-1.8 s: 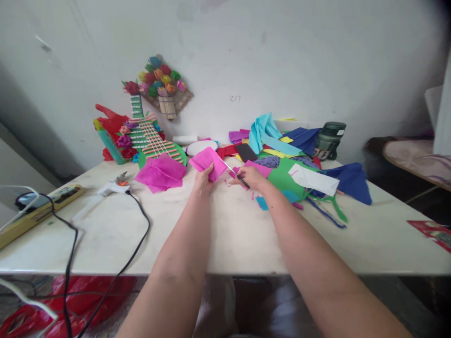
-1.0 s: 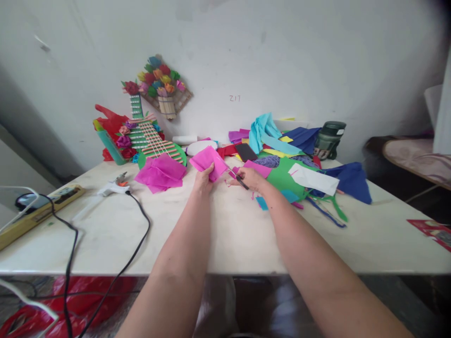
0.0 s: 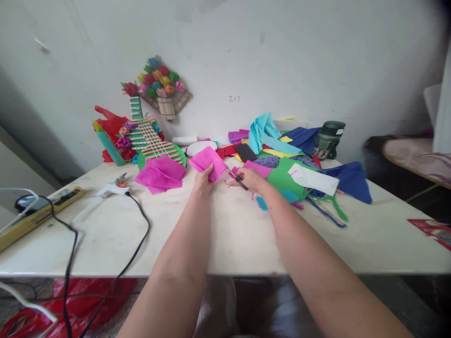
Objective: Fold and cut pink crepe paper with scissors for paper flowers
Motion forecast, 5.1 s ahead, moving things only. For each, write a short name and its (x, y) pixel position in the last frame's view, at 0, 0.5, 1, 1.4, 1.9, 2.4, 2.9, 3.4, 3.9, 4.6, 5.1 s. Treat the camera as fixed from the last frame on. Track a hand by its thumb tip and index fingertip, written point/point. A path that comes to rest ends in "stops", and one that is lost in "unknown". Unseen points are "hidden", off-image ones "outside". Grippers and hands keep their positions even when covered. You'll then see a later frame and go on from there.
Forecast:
folded pink crepe paper sheets: (208, 162) (208, 163) (208, 163) (208, 163) (208, 163) (210, 163) (210, 163) (214, 164) (214, 163) (217, 164) (218, 164)
left hand: (213, 163)/(210, 161) (213, 164)/(210, 162) (213, 164)/(210, 162) (213, 164)/(209, 162) (213, 164)/(210, 162) (215, 164)/(212, 161) (215, 164)/(211, 161) (220, 165)/(216, 161) (219, 165)/(216, 162) (224, 166)/(220, 163) (225, 167)/(221, 163)

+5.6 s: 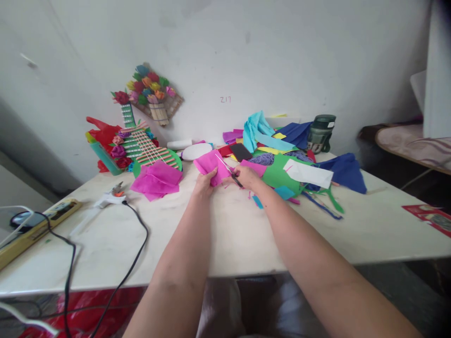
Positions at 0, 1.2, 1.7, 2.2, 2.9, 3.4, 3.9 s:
left hand: (219, 168)/(216, 165) (222, 169)/(219, 164) (221, 169)/(218, 164) (223, 171)/(221, 165) (224, 172)/(222, 166) (224, 172)/(222, 167) (226, 174)/(225, 168)

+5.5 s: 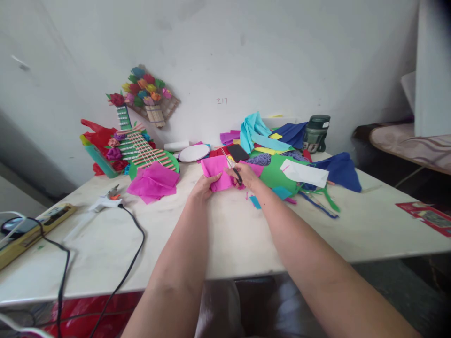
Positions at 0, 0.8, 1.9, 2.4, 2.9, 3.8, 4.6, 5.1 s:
black-handled scissors: hidden (230, 176) (233, 186) stops
folded pink crepe paper sheets: (218, 172) (209, 168) (209, 169) (212, 169) (214, 171) (222, 170) (226, 170) (216, 167)
left hand: (223, 174)/(222, 169) (214, 169)/(211, 166) (215, 169)/(213, 166) (217, 169)/(217, 166) (215, 168)/(214, 167) (217, 169)/(218, 166) (220, 179)/(222, 173) (206, 167)/(204, 162)

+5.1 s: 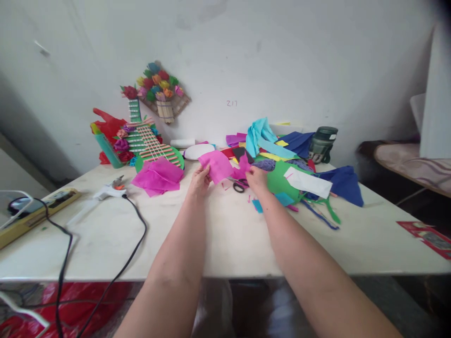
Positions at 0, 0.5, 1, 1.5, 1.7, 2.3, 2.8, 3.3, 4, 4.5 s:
folded pink crepe paper sheets: (221, 167) (229, 172) (230, 172) (231, 172) (231, 171) (230, 170) (234, 177) (235, 174) (232, 163) (230, 168)
left hand: (212, 166)/(210, 162) (222, 172)/(222, 166) (218, 168)/(218, 173) (223, 172)/(220, 175) (222, 175)/(219, 176) (221, 172)/(217, 177) (206, 167)/(203, 171) (205, 166)/(203, 170) (215, 168)/(213, 167) (222, 172)/(222, 167)
right hand: (248, 172)/(244, 172) (239, 165)/(238, 171) unknown

